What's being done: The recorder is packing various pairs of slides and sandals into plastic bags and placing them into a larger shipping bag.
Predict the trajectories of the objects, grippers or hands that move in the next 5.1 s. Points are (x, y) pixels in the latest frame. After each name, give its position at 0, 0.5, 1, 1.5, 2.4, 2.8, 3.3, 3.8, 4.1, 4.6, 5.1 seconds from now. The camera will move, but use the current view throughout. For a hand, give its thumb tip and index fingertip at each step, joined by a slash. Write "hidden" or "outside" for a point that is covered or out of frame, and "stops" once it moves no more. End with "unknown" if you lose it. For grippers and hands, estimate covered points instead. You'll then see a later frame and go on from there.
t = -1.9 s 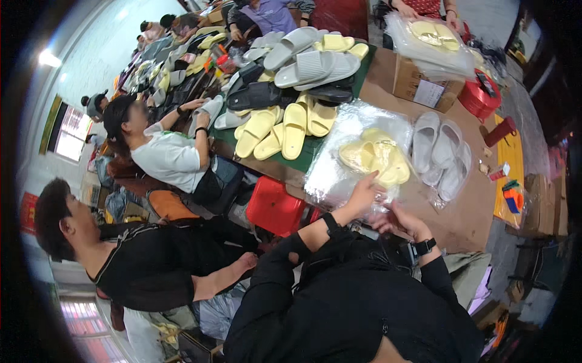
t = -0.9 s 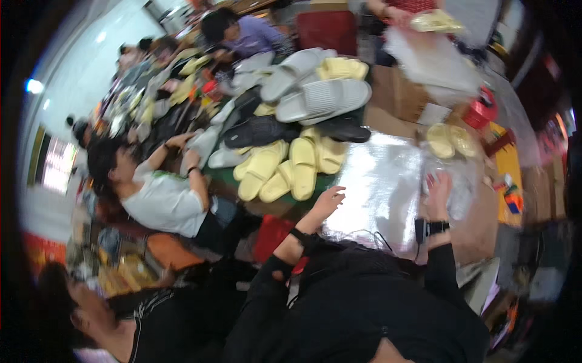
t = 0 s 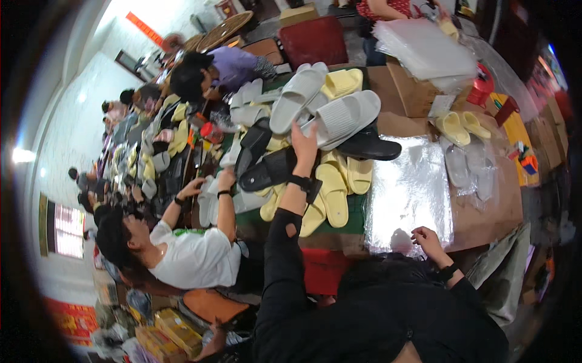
pair of ribbed gray slides: (320, 109) (337, 103) (330, 106) (423, 192) (420, 195) (443, 208) (439, 260) (455, 226) (448, 213) (420, 187) (473, 160)
clear plastic bag: (407, 193) (407, 193) (407, 193) (407, 193) (407, 193) (407, 193) (422, 188) (420, 186) (427, 190) (423, 194) (406, 197)
left hand: (314, 125)/(293, 122) (324, 98)/(322, 98) (356, 126)/(341, 114) (426, 202)/(418, 194) (400, 243)/(399, 237) (401, 243)/(414, 231) (406, 223)/(420, 209) (424, 219)/(430, 207) (430, 231)/(441, 221) (404, 234)/(413, 213) (373, 233)/(368, 226)
right hand: (416, 234)/(413, 234) (435, 249)/(433, 249) (437, 221)/(438, 210) (447, 212)/(453, 190) (413, 208)/(417, 195) (455, 211)/(450, 202) (450, 265)/(444, 262) (446, 243)/(449, 238) (436, 231)/(439, 227) (419, 223)/(424, 198) (436, 231)/(443, 222)

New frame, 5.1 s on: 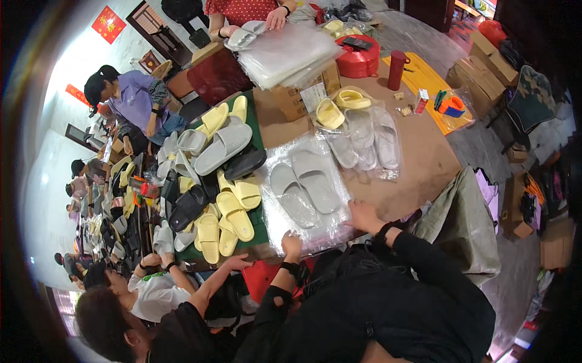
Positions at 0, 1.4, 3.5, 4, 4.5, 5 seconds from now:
bagged pair of yellow slides: (340, 107) (301, 178) (308, 178) (308, 173) (306, 168) (299, 175)
bagged pair of gray slides: (364, 143) (364, 143) (364, 143) (370, 133) (303, 177) (319, 200)
pair of ribbed gray slides: (305, 188) (305, 188) (305, 188) (362, 132) (322, 159) (339, 169)
clear plastic bag: (305, 193) (366, 142) (366, 142) (366, 137) (321, 169) (336, 184)
left hand: (294, 233)/(289, 228) (289, 240)/(292, 234) (303, 235)/(300, 230) (303, 232)/(301, 227) (341, 194)/(344, 188) (345, 199)/(346, 197)
right hand: (347, 216)/(353, 205) (294, 218)/(288, 210) (386, 188)/(379, 163) (378, 162)/(377, 157) (350, 170)/(344, 161) (340, 194)/(336, 179)

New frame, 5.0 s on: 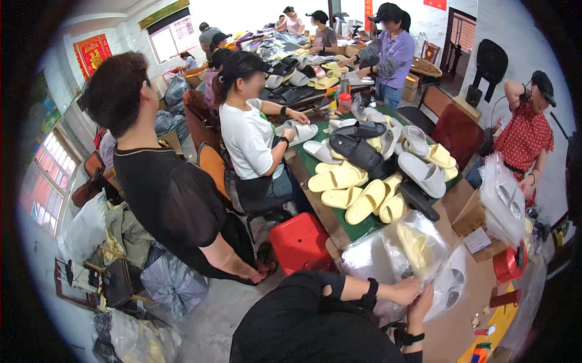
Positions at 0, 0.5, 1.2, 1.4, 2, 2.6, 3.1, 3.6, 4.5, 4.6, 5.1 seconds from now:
bagged pair of yellow slides: (415, 247) (438, 240) (504, 315) outside outside outside outside outside hidden hidden hidden
bagged pair of gray slides: (447, 283) (444, 269) (495, 351) hidden hidden hidden outside outside hidden hidden hidden
pair of ribbed gray slides: (443, 281) (420, 267) (464, 333) outside outside outside outside hidden hidden hidden hidden
clear plastic bag: (441, 286) (418, 272) (456, 342) outside outside outside outside hidden hidden hidden hidden
left hand: (412, 295)/(413, 295) (399, 291)/(407, 288) (354, 324)/(358, 325) (348, 340)/(352, 341) outside/(353, 362) outside/(367, 355) (356, 350)/(369, 345) outside (345, 293)/(347, 293) (345, 282)/(348, 282) (331, 231)/(333, 227)
right hand: (413, 289)/(427, 281) (451, 285)/(458, 276) outside unknown

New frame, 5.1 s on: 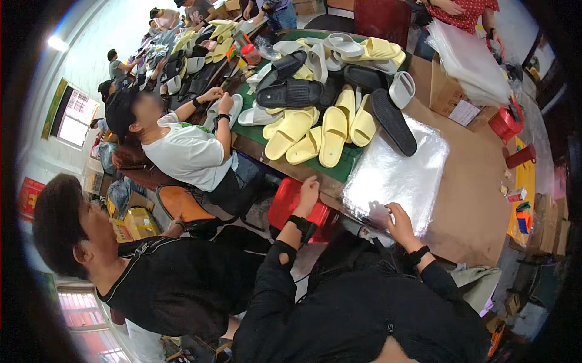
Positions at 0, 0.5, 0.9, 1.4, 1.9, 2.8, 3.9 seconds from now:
pair of ribbed yellow slides: (296, 139) (293, 140) (302, 123) (305, 95) (339, 101) (421, 181) (413, 186)
black slide: (393, 122) (393, 122) (393, 120) (400, 101) (418, 84) (430, 113) (425, 65)
left hand: (318, 183)/(318, 178) (292, 143)/(288, 139) (292, 131)/(293, 128) (275, 125)/(274, 112) (307, 143)/(305, 125) (397, 188)/(399, 184) (377, 201)/(390, 182)
right hand: (390, 217)/(388, 207) (390, 212)/(388, 203) (392, 168)/(405, 149) (401, 130)/(413, 108) (407, 100)/(419, 86) (435, 183)/(446, 176) (415, 93)/(432, 78)

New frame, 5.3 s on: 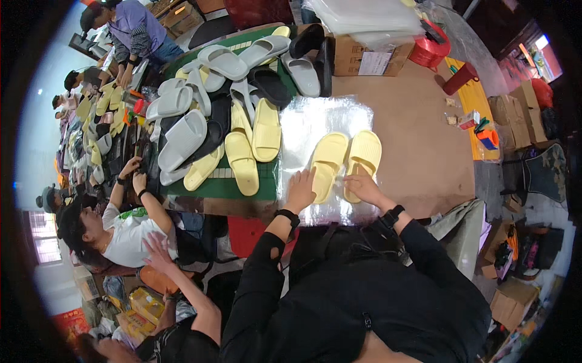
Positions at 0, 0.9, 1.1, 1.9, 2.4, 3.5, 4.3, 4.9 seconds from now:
pair of ribbed yellow slides: (345, 165) (355, 187) (354, 205) (379, 249) (387, 243) (356, 184) (350, 179) (350, 179)
left hand: (313, 193)/(313, 172) (314, 214)/(322, 202) (320, 211)/(324, 198) (324, 187)/(325, 177) (328, 190)/(324, 188) (348, 213)/(359, 197) (327, 217)/(328, 211) (332, 217)/(333, 211)
right hand: (346, 182)/(345, 179) (345, 167)/(348, 162) (360, 179)/(355, 171) (382, 225)/(372, 221) (395, 214)/(385, 208) (343, 173)/(346, 166) (361, 201)/(361, 195) (349, 206)/(345, 198)

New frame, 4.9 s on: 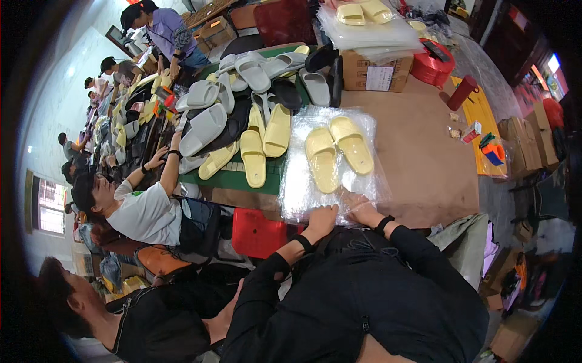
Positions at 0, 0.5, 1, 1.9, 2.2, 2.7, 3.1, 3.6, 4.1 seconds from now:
pair of ribbed yellow slides: (337, 152) (337, 152) (345, 151) (410, 140) stops
clear plastic bag: (336, 163) (336, 164) (346, 153) (412, 153) stops
pair of ribbed gray slides: (201, 114) (201, 114) (201, 114) (201, 114) (201, 114) (201, 114) (201, 116) (244, 116) (283, 124)
left hand: (331, 217)/(333, 211) (339, 215)/(337, 212) (341, 213)/(339, 204) (335, 215)/(336, 209) (333, 213)/(336, 204) (250, 149)/(239, 140) (215, 128)/(200, 129) (256, 106)/(251, 104) (296, 126)/(295, 119)
right hand: (349, 209)/(345, 200) (349, 217)/(343, 194) (379, 126)/(370, 127) (419, 189)/(414, 192) (396, 199)/(393, 207) (339, 191)/(341, 192) (328, 198)/(329, 195) (332, 197)/(333, 193) (319, 170)/(328, 141)

